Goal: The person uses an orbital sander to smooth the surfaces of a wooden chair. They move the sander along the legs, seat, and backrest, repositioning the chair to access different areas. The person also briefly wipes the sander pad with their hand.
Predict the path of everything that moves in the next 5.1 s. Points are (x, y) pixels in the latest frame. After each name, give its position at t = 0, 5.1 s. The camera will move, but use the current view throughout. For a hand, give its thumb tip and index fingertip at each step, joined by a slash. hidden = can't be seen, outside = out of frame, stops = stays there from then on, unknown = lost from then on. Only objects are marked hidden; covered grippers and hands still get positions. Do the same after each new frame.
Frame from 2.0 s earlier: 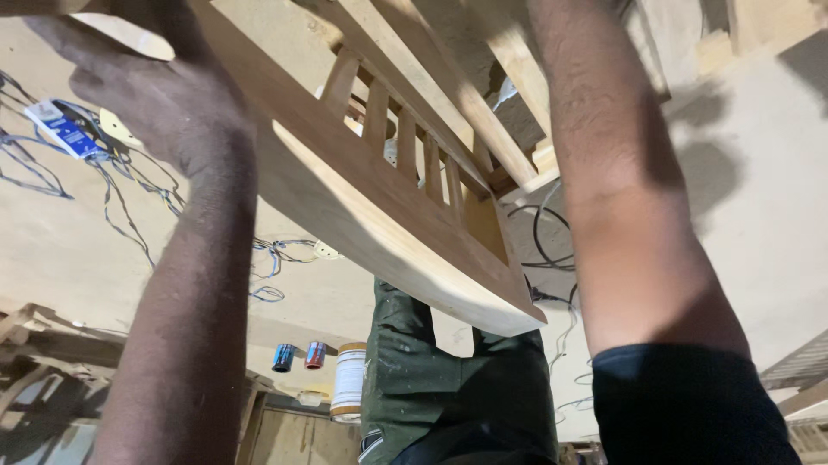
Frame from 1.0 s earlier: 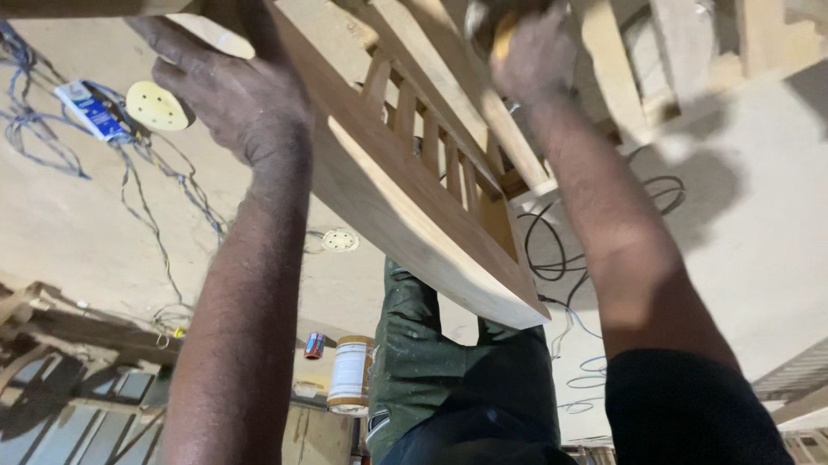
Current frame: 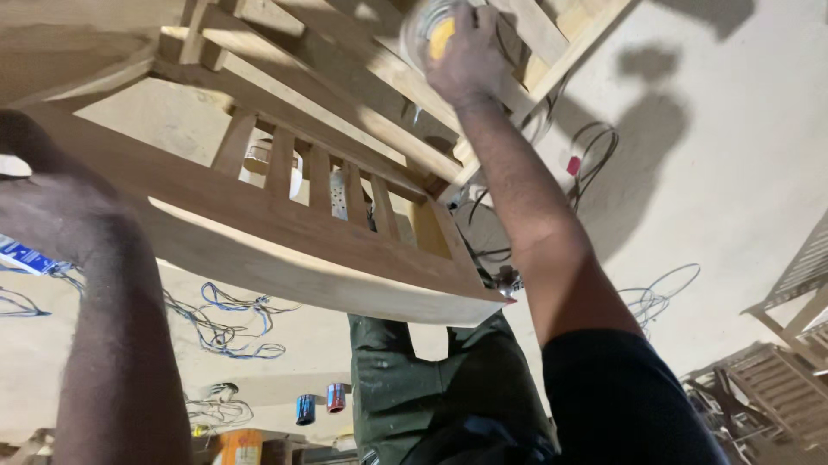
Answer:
orbital sander with yellow top: (440, 35) outside
wooden slatted armchair: (336, 116) (337, 54)
left hand: outside/(17, 163) (21, 93)/outside
right hand: (420, 52)/(460, 1) outside

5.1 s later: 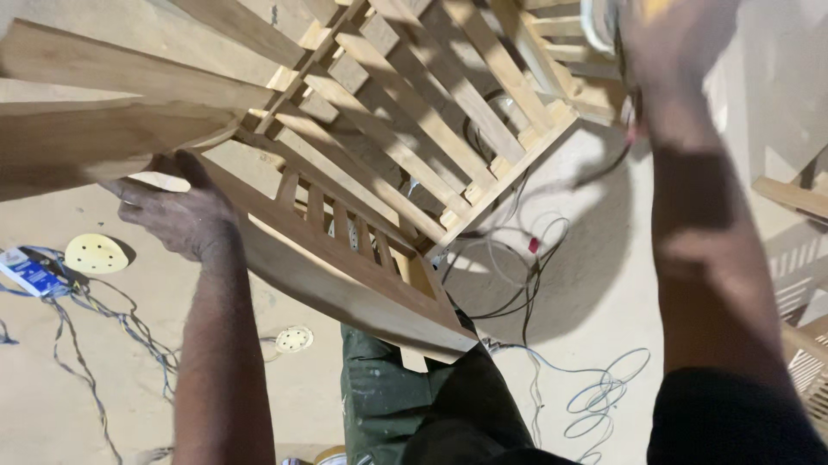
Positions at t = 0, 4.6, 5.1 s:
orbital sander with yellow top: (627, 19) (377, 265) (485, 349)
right hand: (631, 15)/outside (374, 269)/(389, 242) (474, 337)/(492, 322)

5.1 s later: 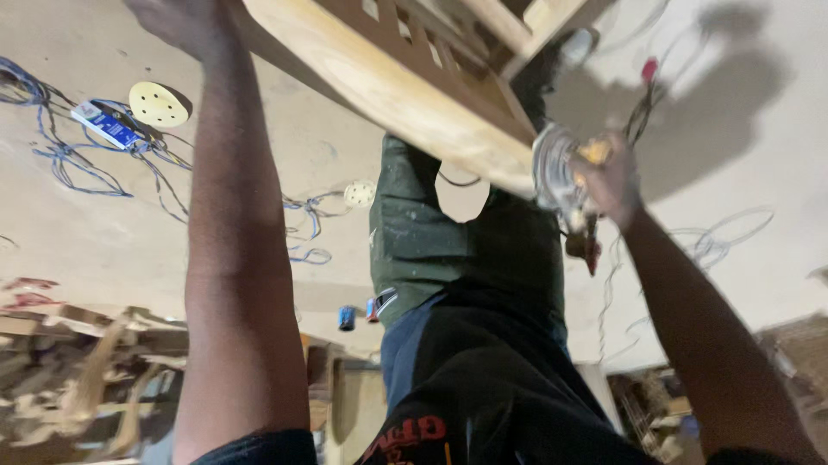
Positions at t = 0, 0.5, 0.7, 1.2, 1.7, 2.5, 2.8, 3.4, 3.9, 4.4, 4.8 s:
orbital sander with yellow top: (573, 171) (468, 89) (578, 166) (372, 40) (494, 107) (564, 181) (600, 207) (573, 201) (547, 192) (548, 180) (540, 212)
wooden slatted armchair: hidden hidden (443, 52) (336, 38) (392, 37) (490, 101) (490, 101) (490, 101) (490, 101) (521, 76) (509, 96)
right hand: (561, 156)/(586, 138) (467, 96)/(490, 59) (562, 155)/(586, 138) (382, 47)/(412, 14) (488, 107)/(511, 81) (563, 175)/(589, 168) (597, 199)/(624, 200) (571, 207)/(599, 198) (534, 195)/(567, 191) (540, 179)/(570, 171) (565, 195)/(543, 176)

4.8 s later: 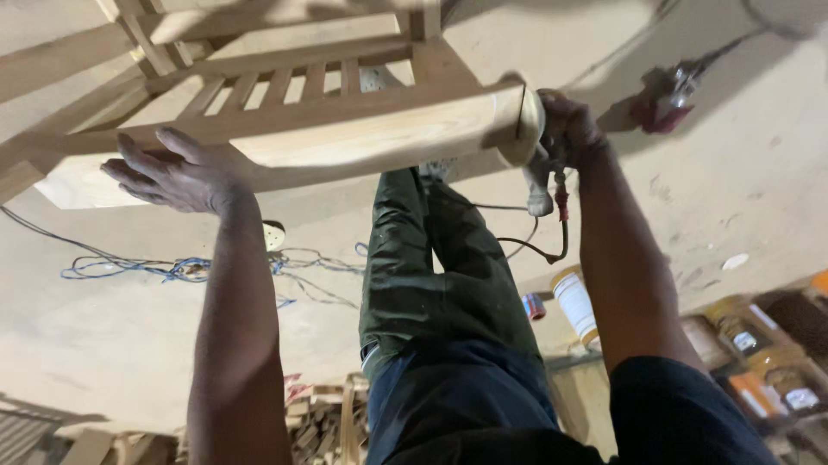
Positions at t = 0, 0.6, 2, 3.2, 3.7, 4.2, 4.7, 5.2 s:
orbital sander with yellow top: (537, 129) (396, 160) (281, 159) hidden hidden outside outside outside
wooden slatted armchair: (285, 84) (231, 97) outside stops
sander power cord: hidden hidden hidden (541, 340) (471, 347) (445, 288) (397, 315) (434, 457)
left hand: (150, 125)/(113, 131) (153, 116)/(115, 122) (114, 337)/(119, 335) (508, 362)/(517, 312) (447, 353)/(449, 322) (413, 295)/(385, 291) (371, 297)/(351, 281) (488, 434)/(535, 433)
right hand: (550, 91)/(515, 88) (385, 174)/(402, 161) (271, 180)/(287, 127) unknown

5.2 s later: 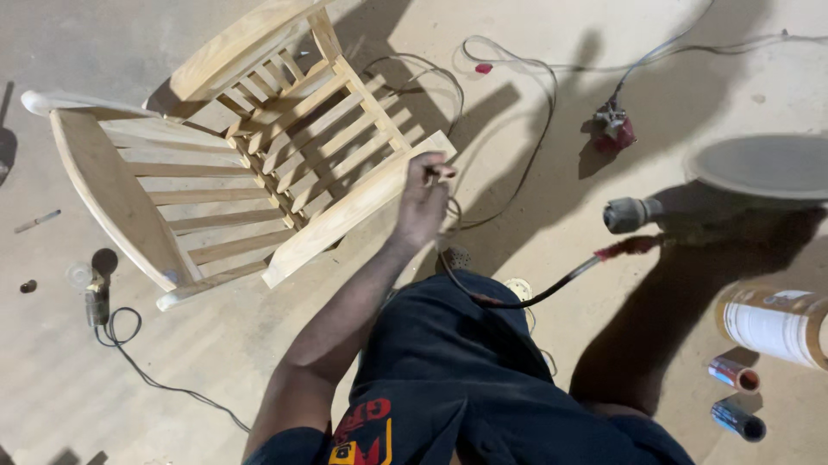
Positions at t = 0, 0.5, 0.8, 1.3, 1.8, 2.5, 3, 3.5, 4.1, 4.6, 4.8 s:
orbital sander with yellow top: (757, 194) (694, 151) (677, 141) (663, 124) (646, 139) (613, 161) (663, 179) (605, 183) (544, 188) (528, 172) (520, 167)
sander power cord: (446, 245) (503, 307) (496, 312) (482, 301) (484, 305) (476, 308) (464, 257) (417, 230) (468, 189) (467, 210) (465, 203)
left hand: (445, 193)/(442, 157) (550, 240)/(556, 144) (546, 237)/(549, 139) (548, 243)/(539, 148) (547, 263)/(546, 175) (521, 185)/(545, 216) (411, 157)/(442, 199) (326, 142)/(371, 160) (460, 17)/(505, 45) (483, 112)/(508, 90) (450, 103)/(480, 102)
right hand: (782, 196)/outside (715, 170)/(753, 131) (685, 146)/(732, 121) (694, 141)/(709, 102) (687, 149)/(698, 117) (653, 149)/(688, 126) (679, 140)/(691, 116) unknown

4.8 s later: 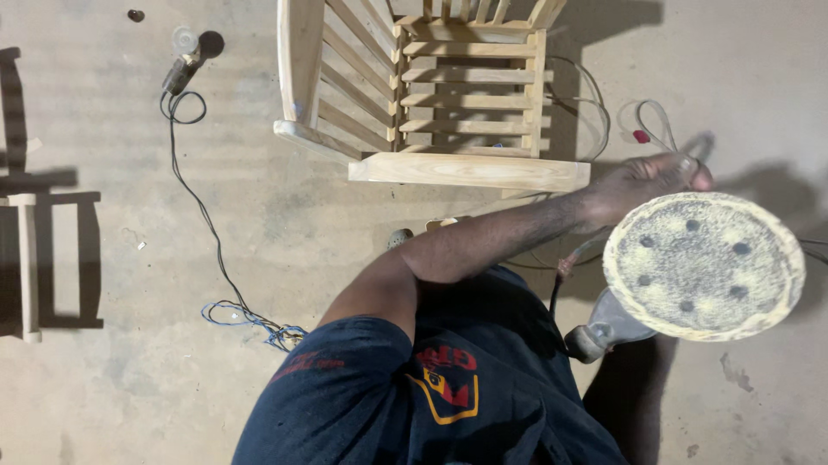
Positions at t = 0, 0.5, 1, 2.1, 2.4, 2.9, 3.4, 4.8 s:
orbital sander with yellow top: (692, 274) (812, 278) (803, 315) (783, 397) (801, 414) (809, 462) outside hidden
wooden slatted armchair: (427, 97) (427, 97) (427, 97) (427, 97) (427, 97) (427, 97) (427, 97) (424, 195)
sander power cord: (580, 252) (502, 307) (464, 311) (459, 324) (485, 334) (516, 316) (622, 281) (622, 281)
left hand: (681, 173)/(702, 192) (614, 239)/(620, 229) (627, 292)/(616, 290) (609, 335)/(602, 331) (632, 351)/(626, 342) (687, 350)/(693, 336) (566, 188)/(555, 172) (534, 194)/(523, 194)
right hand: (775, 257)/(803, 236) (816, 288)/outside (794, 332)/(823, 322) (767, 395)/(817, 413) (807, 438)/(827, 420) outside outside unknown

